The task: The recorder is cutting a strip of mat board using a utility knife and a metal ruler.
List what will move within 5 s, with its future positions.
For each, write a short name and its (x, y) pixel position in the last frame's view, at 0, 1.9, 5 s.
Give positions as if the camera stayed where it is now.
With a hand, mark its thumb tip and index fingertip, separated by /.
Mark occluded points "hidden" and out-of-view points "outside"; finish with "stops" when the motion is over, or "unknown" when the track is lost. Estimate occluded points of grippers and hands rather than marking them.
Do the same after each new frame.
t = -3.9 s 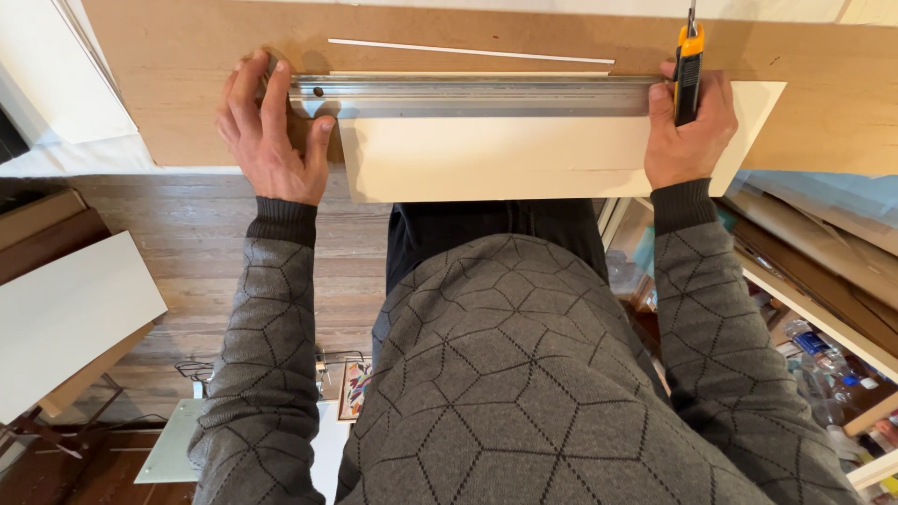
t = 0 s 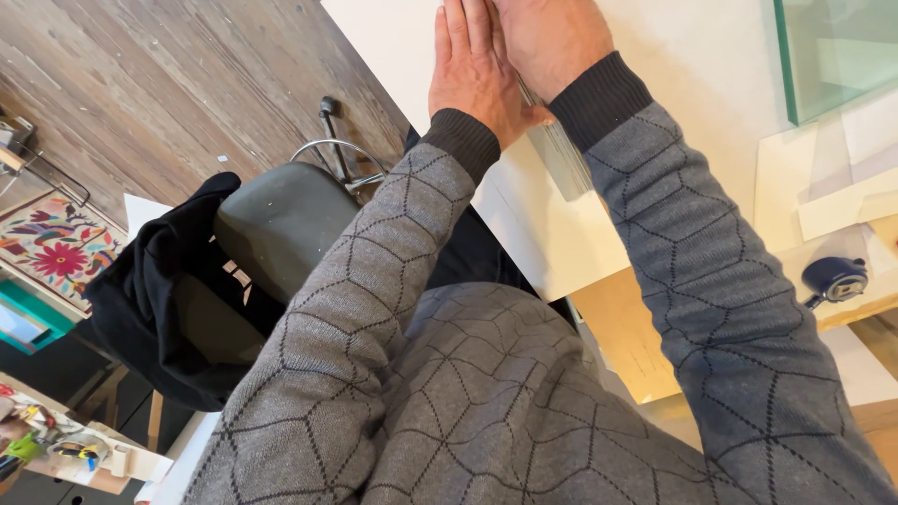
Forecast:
black and yellow utility knife: hidden (633, 208) (723, 194)
left hand: (553, 112)/outside (555, 108)/(493, 8) unknown

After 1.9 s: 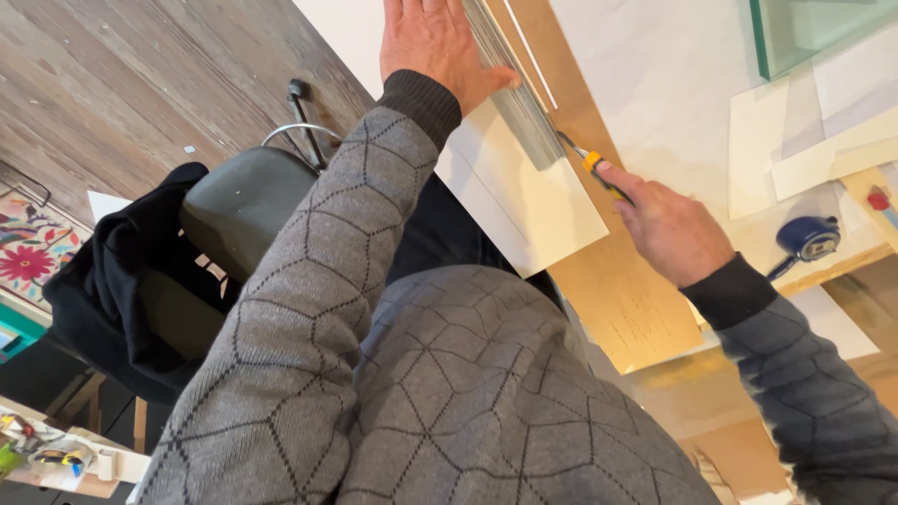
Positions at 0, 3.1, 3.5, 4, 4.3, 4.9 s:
metal ruler: (484, 42) hidden (496, 33) (558, 92) (575, 117) (580, 119)
black and yellow utility knife: (603, 171) (691, 151) (720, 151) (720, 151) hidden hidden
right hand: (615, 210)/(605, 168) (654, 185)/(714, 151) (568, 157)/(593, 141) (624, 197)/(635, 192) (634, 210)/(648, 206) (639, 211)/(652, 206)

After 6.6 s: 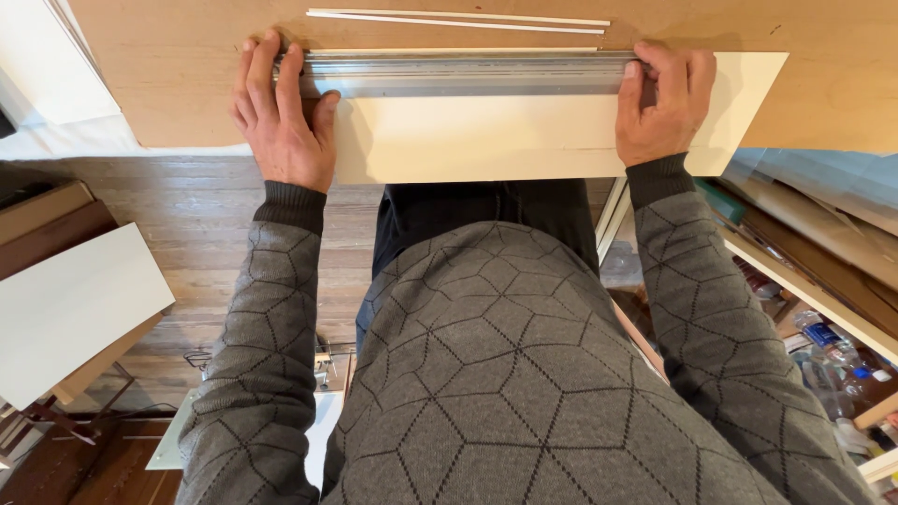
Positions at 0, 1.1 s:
left hand: (335, 89)/(294, 48) (345, 106)/(298, 66)

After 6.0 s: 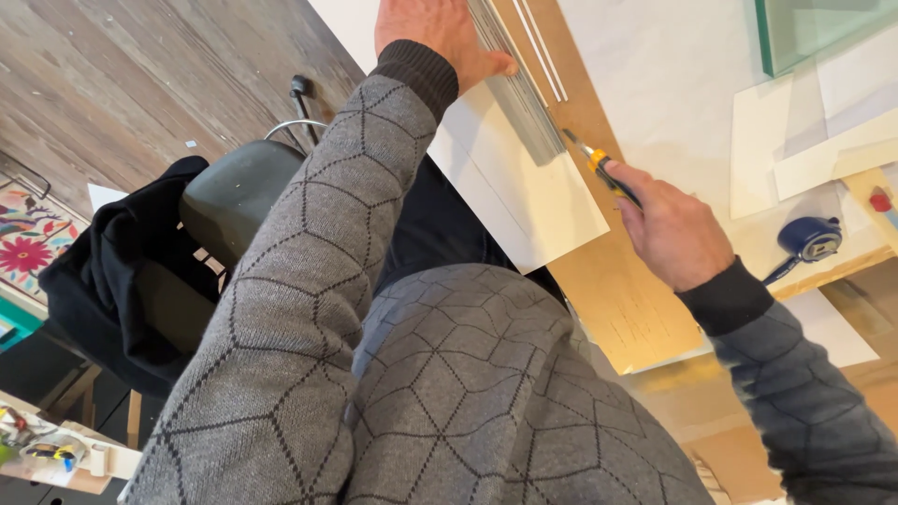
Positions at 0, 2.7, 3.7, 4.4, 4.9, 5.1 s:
metal ruler: (490, 42) (489, 49) (486, 61) (489, 56) (481, 44) (477, 38)
black and yellow utility knife: (608, 171) (579, 104) (555, 120) (557, 108) (585, 82) (654, 106)
left hand: (510, 64)/(441, 0) (502, 63)/(440, 33) stops
right hand: (616, 206)/(609, 166) (579, 150)/(586, 95) (566, 165)/(558, 116) (555, 145)/(563, 90) (576, 117)/(613, 62) (627, 134)/(672, 101)

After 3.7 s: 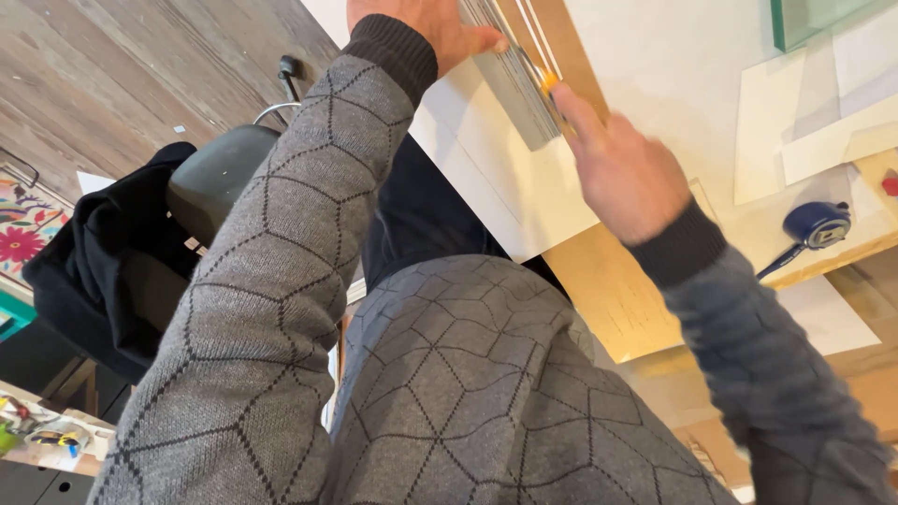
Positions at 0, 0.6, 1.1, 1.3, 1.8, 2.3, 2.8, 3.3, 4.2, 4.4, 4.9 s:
metal ruler: (484, 34) (488, 29) (478, 15) (474, 9) outside (568, 67) (572, 83) stops
black and yellow utility knife: (558, 95) (561, 82) (590, 54) (663, 77) (724, 126) (724, 126) hidden hidden hidden hidden hidden
right hand: (571, 143)/(562, 92) (559, 122)/(567, 63) (580, 92)/(620, 30) (634, 109)/(683, 71) (611, 148)/(640, 136) (626, 182)/(649, 176) (621, 192)/(647, 188) (636, 192)/(644, 190) stops

